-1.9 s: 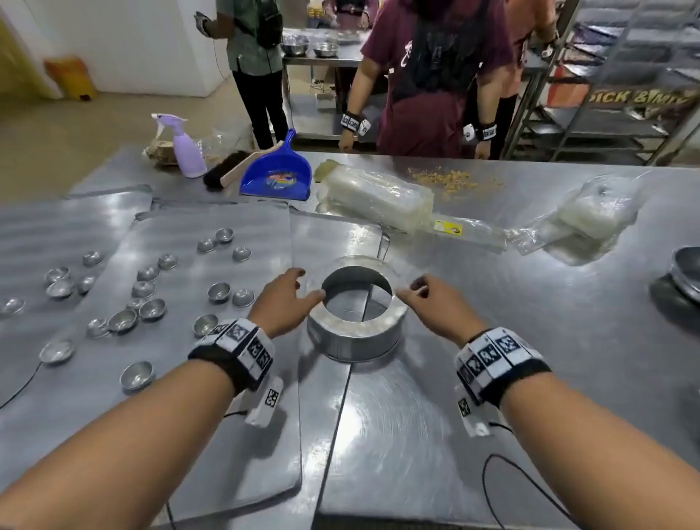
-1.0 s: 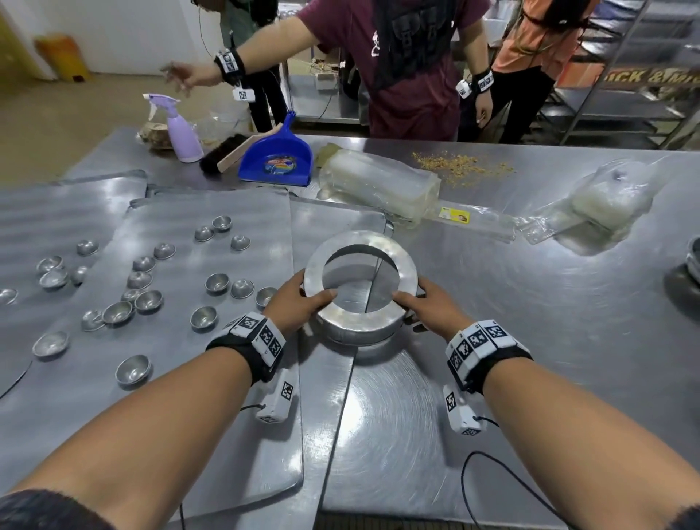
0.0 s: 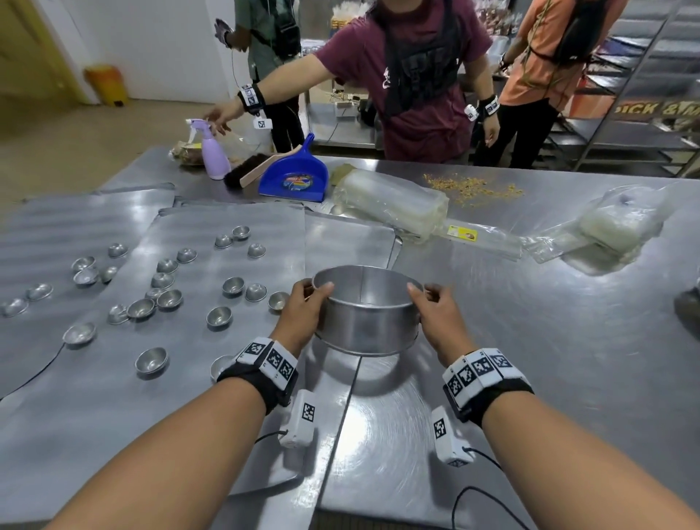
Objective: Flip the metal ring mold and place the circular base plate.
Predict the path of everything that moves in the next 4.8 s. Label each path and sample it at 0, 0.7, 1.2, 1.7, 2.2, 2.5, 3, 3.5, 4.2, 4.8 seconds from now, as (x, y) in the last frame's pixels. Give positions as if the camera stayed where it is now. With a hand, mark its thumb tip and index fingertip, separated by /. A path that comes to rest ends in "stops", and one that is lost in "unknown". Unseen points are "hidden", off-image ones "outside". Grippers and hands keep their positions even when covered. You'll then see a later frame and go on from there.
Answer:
metal ring mold: (367, 309) (361, 321) stops
circular metal base plate: (22, 355) (22, 355) (22, 355) (22, 355) (22, 355) (22, 355) (19, 364) outside outside (1, 318)
left hand: (328, 283)/(320, 281) (329, 319)/(315, 300) (319, 318)/(310, 316) (138, 322)/(138, 327) outside outside outside outside outside outside
right hand: (411, 283)/(423, 285) (404, 325)/(415, 306) (410, 311)/(419, 298) (222, 292)/(228, 289) (31, 333)/(41, 331) (24, 325)/(48, 313) (43, 336)/(67, 309) outside/(17, 306) outside (38, 286)/(44, 265)

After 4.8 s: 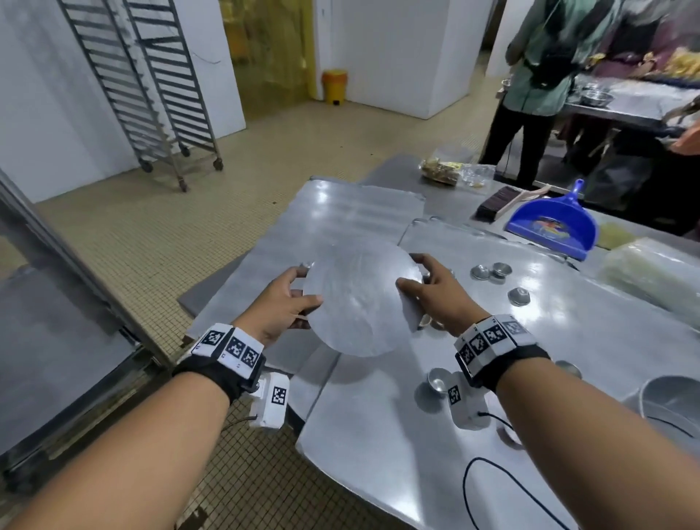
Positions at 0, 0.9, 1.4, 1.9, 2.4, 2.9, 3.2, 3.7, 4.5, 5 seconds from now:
metal ring mold: (669, 413) (669, 413) (669, 413) (669, 413) (669, 413) (669, 413) (666, 447) outside outside outside
circular metal base plate: (363, 296) outside outside outside (689, 444) (677, 444) (678, 456) outside outside outside
left hand: (321, 297)/(316, 275) (688, 403)/(668, 355) outside (699, 410)/(692, 369) (697, 424)/(695, 403) (679, 416)/(664, 408) (666, 423)/(645, 386) (690, 445)/(685, 405) outside outside
right hand: (399, 280)/(402, 261) outside outside outside outside outside outside outside outside outside

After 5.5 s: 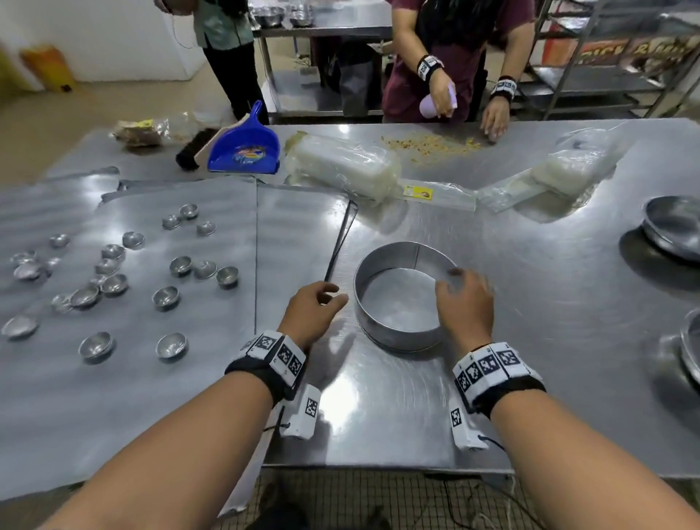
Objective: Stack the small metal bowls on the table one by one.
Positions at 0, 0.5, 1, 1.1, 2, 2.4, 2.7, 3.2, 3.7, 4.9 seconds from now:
small metal bowl: (96, 346) (96, 346) (96, 346) (92, 341) (118, 351) (106, 350) (95, 352) (84, 343) (85, 341) (96, 337)
small metal bowl: (172, 346) (172, 346) (172, 346) (171, 346) (178, 347) (179, 348) (181, 350) (179, 353) (162, 341) (97, 336)
left hand: (346, 294)/(338, 289) (186, 325)/(185, 322) (95, 347)/(78, 336) (94, 345)/(86, 343) (103, 346)/(107, 342) (90, 349)/(96, 342) (86, 358)/(99, 353) (82, 349)/(89, 342) (87, 350)/(91, 340) (91, 343)/(103, 335)
right hand: (443, 282)/(447, 273) (254, 296)/(257, 296) (151, 356)/(168, 322) (153, 357)/(169, 324) (166, 360)/(177, 328) (166, 358)/(178, 326) (167, 360)/(179, 327) (162, 366)/(180, 337) (142, 355)/(160, 330) (102, 335)/(121, 308)

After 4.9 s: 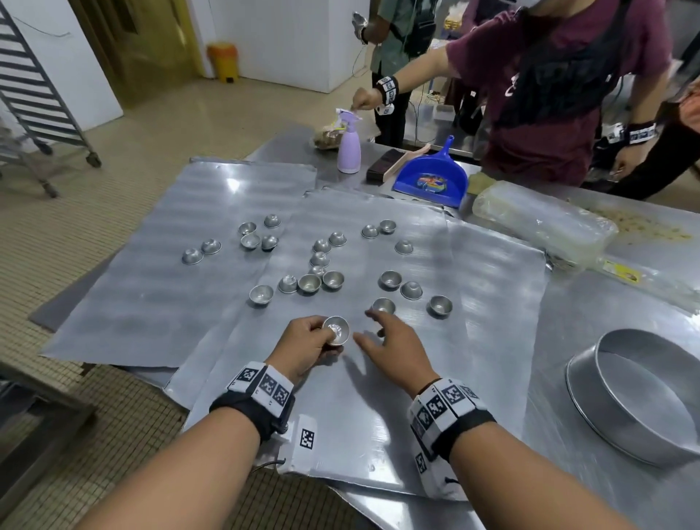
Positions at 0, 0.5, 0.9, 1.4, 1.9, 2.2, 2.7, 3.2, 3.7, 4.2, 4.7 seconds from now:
small metal bowl: (335, 331) (330, 337) (330, 336) (329, 333) (342, 328) (360, 326) (362, 326) (360, 334) (361, 335) (363, 334) (359, 339)
small metal bowl: (335, 330) (330, 335) (330, 335) (329, 332) (343, 327) (361, 325) (363, 325) (360, 332) (362, 334) (363, 333) (359, 338)
small metal bowl: (383, 308) (381, 310) (382, 323) (389, 337) (371, 321) (366, 323) (363, 323) (360, 333) (361, 333) (363, 333) (359, 338)
small metal bowl: (440, 306) (440, 306) (440, 306) (440, 306) (440, 306) (440, 306) (440, 306) (439, 308) (433, 313) (417, 331) (383, 332)
left hand: (333, 336)/(340, 330) (331, 343)/(335, 335) (331, 341)/(335, 335) (328, 340)/(335, 338) (341, 328)/(350, 328) (348, 321)/(364, 325) (367, 322)/(367, 324) (359, 334)/(363, 334) (360, 336)/(366, 336) (361, 336)/(368, 337) (354, 343)/(361, 346)
right hand: (355, 335)/(365, 311) (374, 318)/(381, 295) (378, 329)/(383, 326) (384, 343)/(391, 325) (361, 328)/(373, 304) (359, 334)/(371, 303) (404, 321)/(411, 305) (431, 313)/(446, 291) (425, 319)/(434, 306) (406, 336)/(417, 320) (370, 340)/(385, 314)

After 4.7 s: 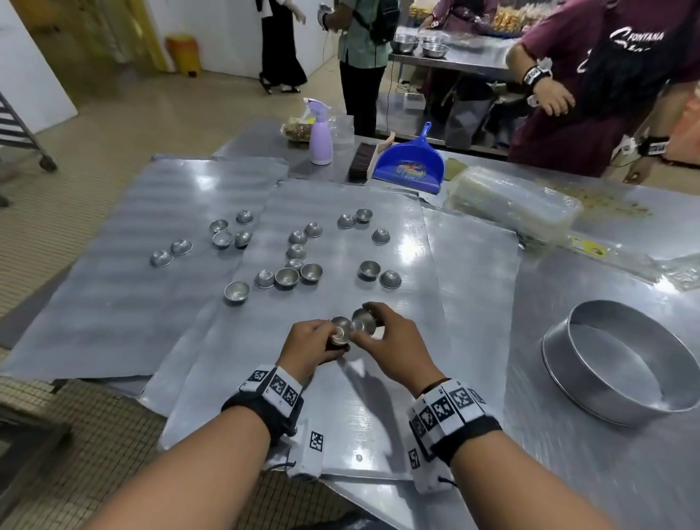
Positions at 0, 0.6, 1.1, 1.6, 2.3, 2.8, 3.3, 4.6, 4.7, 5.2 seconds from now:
small metal bowl: (340, 331) (287, 331) (216, 347) (219, 348) (221, 346) (292, 317) (336, 324) (327, 322) stops
small metal bowl: (340, 330) (287, 330) (216, 346) (218, 347) (220, 345) (292, 316) (336, 323) (327, 321) stops
small metal bowl: (340, 330) (288, 328) (216, 346) (218, 347) (220, 345) (292, 316) (336, 323) (327, 321) stops
small metal bowl: (363, 321) (287, 326) (212, 345) (213, 346) (216, 344) (290, 315) (336, 323) (328, 318) stops
small metal bowl: (236, 292) (236, 292) (236, 292) (237, 296) (282, 325) (350, 321) (357, 318) (327, 321) stops
left hand: (335, 336)/(343, 338) (284, 329)/(293, 335) (214, 351)/(221, 349) (215, 352)/(221, 352) (216, 352)/(223, 351) (287, 319)/(296, 316) (332, 325)/(343, 325) (327, 321)/(330, 319) stops
right hand: (350, 331)/(364, 304) (277, 349)/(287, 307) (248, 311)/(256, 296) (241, 309)/(241, 307) (273, 338)/(280, 323) (337, 334)/(345, 311) (342, 330)/(353, 302) (389, 286)/(399, 272) (386, 284)/(396, 266) (386, 289)/(394, 275)

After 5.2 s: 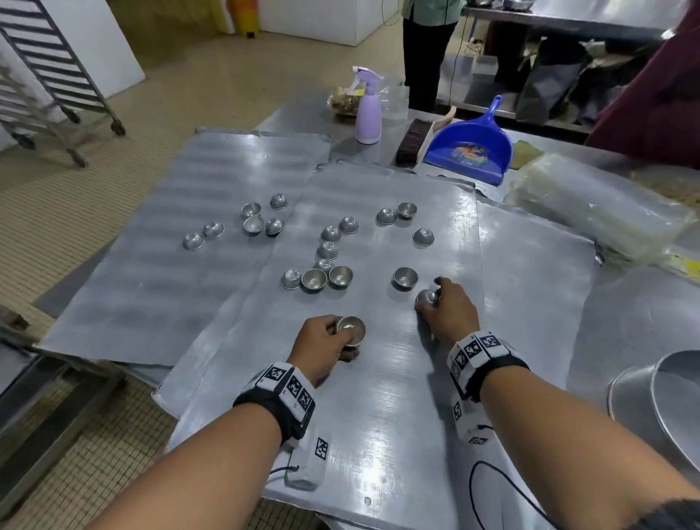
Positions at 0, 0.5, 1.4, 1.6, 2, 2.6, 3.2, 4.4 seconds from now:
small metal bowl: (350, 332) (352, 332) (352, 333) (352, 338) (347, 333) (351, 306) stops
small metal bowl: (350, 331) (352, 330) (352, 332) (352, 337) (347, 331) (352, 305) stops
small metal bowl: (350, 331) (352, 330) (352, 332) (352, 337) (347, 331) (353, 306) (349, 304) (349, 301)
small metal bowl: (350, 330) (352, 329) (352, 332) (352, 337) (347, 331) (353, 306) (349, 304) (349, 301)
small metal bowl: (350, 330) (352, 329) (352, 331) (352, 335) (347, 330) (354, 305) (349, 304) (349, 301)
small metal bowl: (429, 297) (418, 331) (418, 354) (420, 354) (403, 333) (360, 305) (351, 304) (350, 300)
small metal bowl: (405, 279) (405, 279) (405, 279) (405, 279) (405, 279) (405, 279) (404, 277) (401, 314)
left hand: (350, 333)/(353, 330) (352, 332)/(357, 330) (353, 333)/(357, 330) (351, 341)/(357, 338) (347, 335)/(352, 337) (344, 290)/(354, 298) (347, 305)/(352, 305) (349, 305)/(352, 304)
right hand: (422, 300)/(434, 283) (409, 336)/(419, 336) (409, 365)/(422, 343) (414, 365)/(425, 343) (389, 347)/(402, 315) (344, 321)/(367, 285) (399, 283)/(409, 272) (385, 316)/(405, 299)

